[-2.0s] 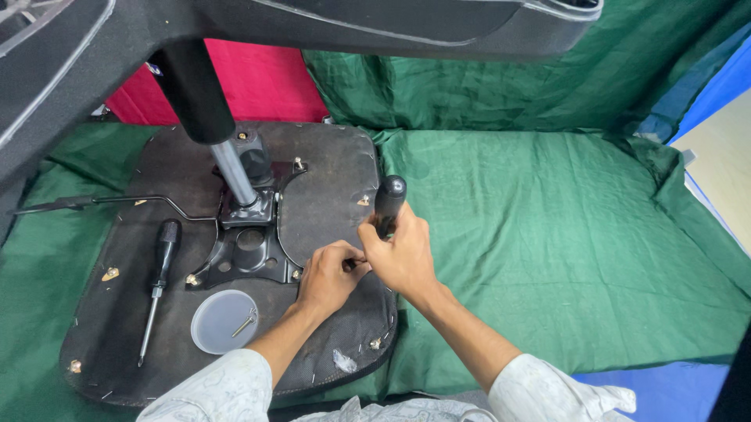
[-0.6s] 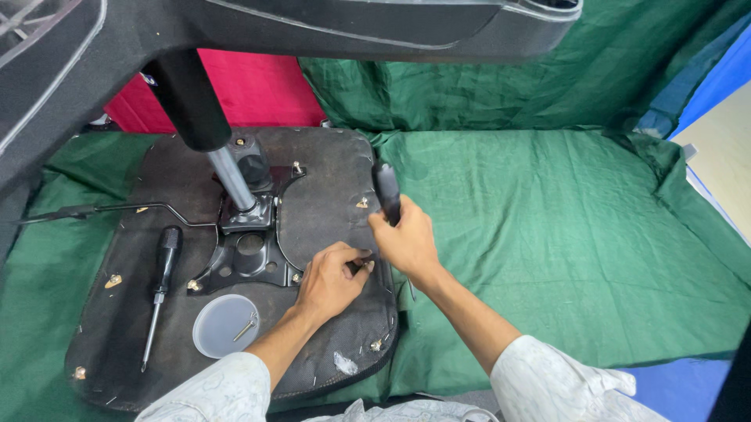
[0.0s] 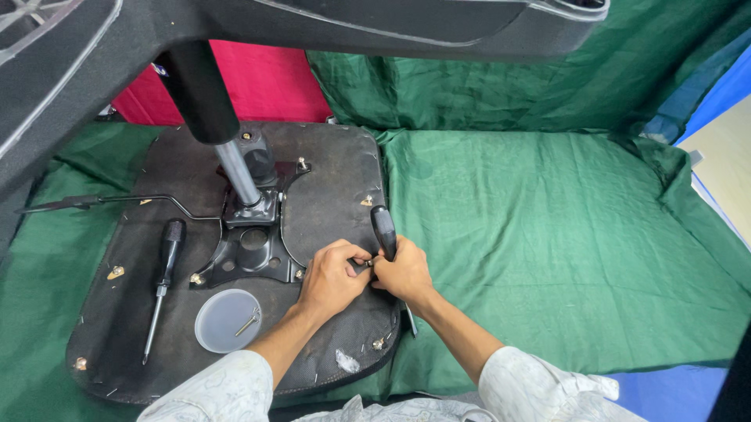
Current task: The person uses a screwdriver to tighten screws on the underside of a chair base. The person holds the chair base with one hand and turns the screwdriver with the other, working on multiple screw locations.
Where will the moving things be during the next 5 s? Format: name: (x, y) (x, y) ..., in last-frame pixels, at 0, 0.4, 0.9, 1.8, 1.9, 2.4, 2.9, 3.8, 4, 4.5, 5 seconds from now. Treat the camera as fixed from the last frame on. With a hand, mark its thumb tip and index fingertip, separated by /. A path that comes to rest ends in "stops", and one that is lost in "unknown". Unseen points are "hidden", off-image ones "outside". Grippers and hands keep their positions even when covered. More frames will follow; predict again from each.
black-handled screwdriver: (387, 241) (384, 243) (385, 242) (386, 242) (383, 241) (387, 231) (389, 210) (378, 206) (376, 200) (358, 201) (381, 229)
right hand: (378, 257)/(380, 255) (377, 257)/(378, 256) (377, 257)/(379, 257) (376, 254)/(375, 252) (375, 254)/(375, 252) (373, 247)/(379, 247) (357, 202)/(364, 221) (348, 204)/(362, 224) (348, 197)/(366, 219) (347, 208)/(366, 212) (369, 246)/(381, 246)

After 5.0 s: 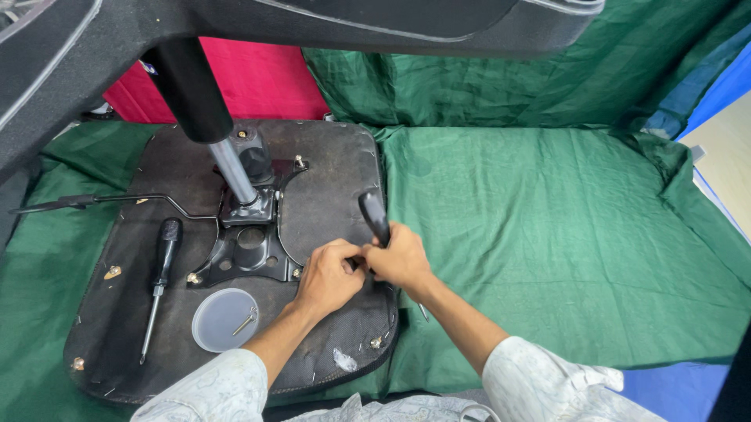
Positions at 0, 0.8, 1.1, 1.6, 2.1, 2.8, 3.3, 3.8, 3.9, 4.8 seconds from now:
black-handled screwdriver: (379, 227) (386, 239) (390, 238) (417, 185) (399, 200) (377, 200) (366, 203) (372, 206) (372, 207) (415, 193)
right hand: (367, 245)/(379, 245) (372, 257)/(379, 255) (374, 255)/(382, 253) (392, 180)/(398, 204) (371, 197)/(381, 210) (356, 213)/(376, 208) (363, 230)/(370, 208) (361, 224)/(374, 212) (360, 227)/(364, 212) (394, 205)/(398, 210)

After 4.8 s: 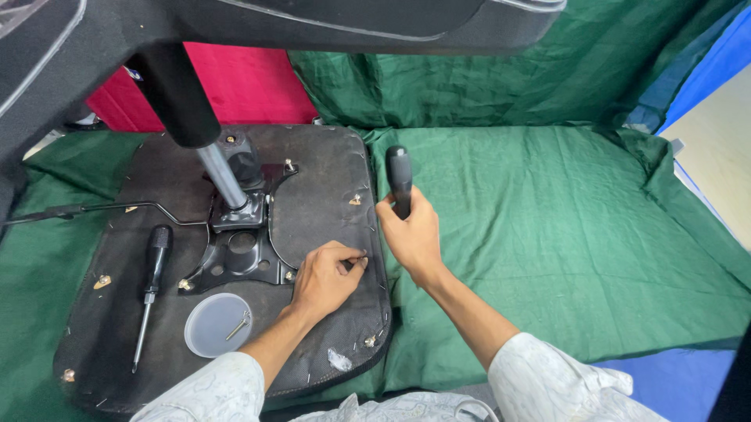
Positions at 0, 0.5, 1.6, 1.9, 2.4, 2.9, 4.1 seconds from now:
black-handled screwdriver: (401, 192) (380, 234) (289, 217) (286, 218) (283, 222) (278, 220) (249, 228)
left hand: (364, 264)/(362, 256) (363, 260)/(353, 262) (279, 287)/(274, 275) (279, 285)/(277, 274) (277, 287)/(275, 274) (274, 287)/(272, 275) (269, 278)/(262, 268)
right hand: (381, 205)/(386, 209) (366, 253)/(374, 251) (266, 227)/(277, 226) (262, 231)/(274, 229) (269, 245)/(272, 232) (263, 242)/(268, 232) (234, 256)/(249, 241)

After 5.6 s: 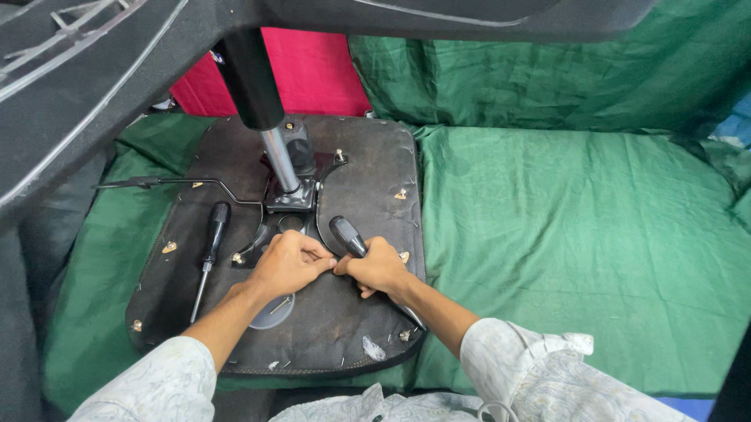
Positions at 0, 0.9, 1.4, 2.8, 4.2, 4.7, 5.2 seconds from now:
black-handled screwdriver: (353, 243) (353, 244) (354, 245) (368, 187) (311, 206) (319, 198) (314, 212)
right hand: (336, 267)/(343, 272) (332, 267)/(339, 266) (338, 260)/(340, 264) (347, 191)/(372, 202) (299, 227)/(315, 206) (315, 219)/(315, 191) (308, 228)/(320, 207)

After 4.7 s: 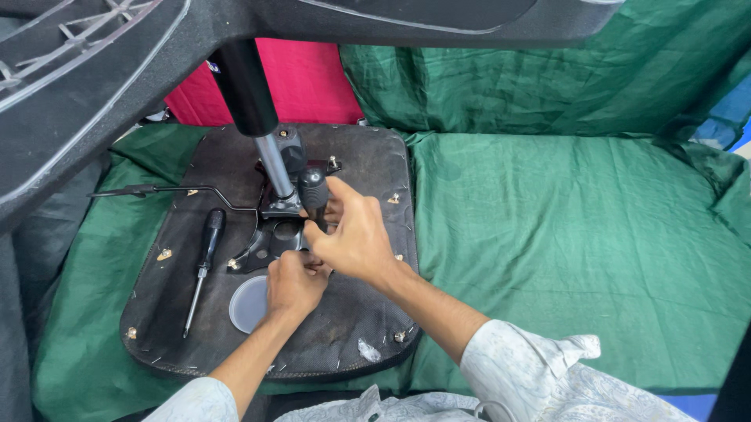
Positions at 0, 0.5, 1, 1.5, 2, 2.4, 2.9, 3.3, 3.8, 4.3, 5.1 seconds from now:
black-handled screwdriver: (315, 202) (310, 215) (330, 195) (346, 186) (332, 194) (329, 203) (332, 203) (319, 198) (298, 208) (309, 207) (328, 202)
right hand: (311, 222)/(311, 195) (304, 231)/(316, 210) (309, 216)/(333, 202) (329, 201)/(348, 190) (312, 211)/(335, 193) (306, 216)/(331, 216) (308, 216)/(329, 218) (302, 219)/(320, 211) (303, 235)/(305, 221) (304, 232)/(311, 217) (317, 225)/(322, 199)

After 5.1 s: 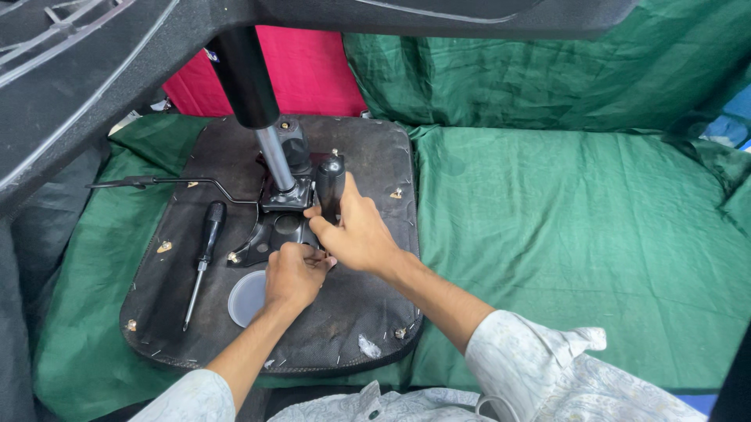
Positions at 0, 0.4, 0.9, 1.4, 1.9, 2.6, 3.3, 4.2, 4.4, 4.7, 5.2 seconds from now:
black-handled screwdriver: (330, 196) (322, 190) (329, 190) (345, 199) (314, 203) (274, 210) (240, 185) (239, 184) (232, 178) (222, 171) (218, 166)
left hand: (331, 262)/(321, 259) (331, 262)/(322, 259) (333, 261)/(322, 259) (329, 260)/(320, 257) (297, 264)/(294, 255) (271, 242)/(268, 226) (258, 249)/(258, 248) (259, 249)/(255, 245) (258, 247)/(255, 247) (260, 253)/(256, 249) (256, 250)/(250, 249)
right hand: (318, 218)/(323, 193) (301, 213)/(330, 204) (322, 219)/(324, 199) (330, 221)/(334, 193) (296, 228)/(301, 207) (255, 215)/(263, 198) (223, 199)/(241, 177) (220, 194)/(232, 170) (213, 191)/(228, 161) (207, 192)/(219, 169) (201, 190)/(225, 180)

